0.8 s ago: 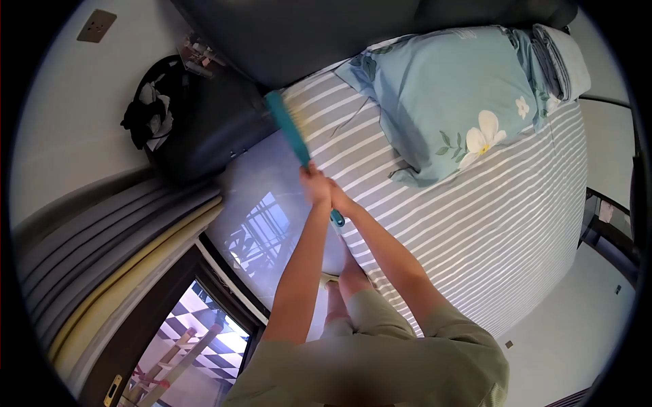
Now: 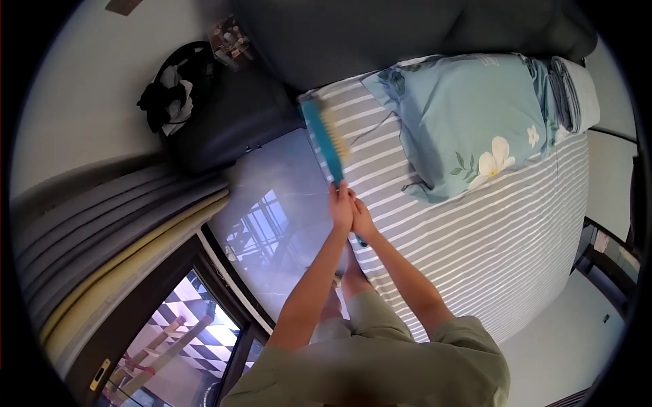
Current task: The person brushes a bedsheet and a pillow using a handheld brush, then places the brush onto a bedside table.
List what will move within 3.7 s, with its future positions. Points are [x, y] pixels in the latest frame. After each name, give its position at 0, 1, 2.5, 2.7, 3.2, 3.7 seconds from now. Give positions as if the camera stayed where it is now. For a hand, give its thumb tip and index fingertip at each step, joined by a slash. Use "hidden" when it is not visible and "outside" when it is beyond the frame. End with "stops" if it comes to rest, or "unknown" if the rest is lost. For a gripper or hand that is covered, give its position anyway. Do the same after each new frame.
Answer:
teal handheld brush with cream bristles: [332, 160] [230, 215] [203, 131] [203, 130] [204, 128] [203, 123]
left hand: [344, 181]/[346, 187] [249, 221]/[255, 222] [218, 125]/[229, 128] [218, 121]/[228, 126] [210, 128]/[210, 136] [209, 126]/[210, 132]
right hand: [351, 196]/[342, 200] [261, 243]/[262, 235] [229, 120]/[223, 116] [228, 115]/[221, 111] [231, 120]/[228, 115] [230, 112]/[228, 108]

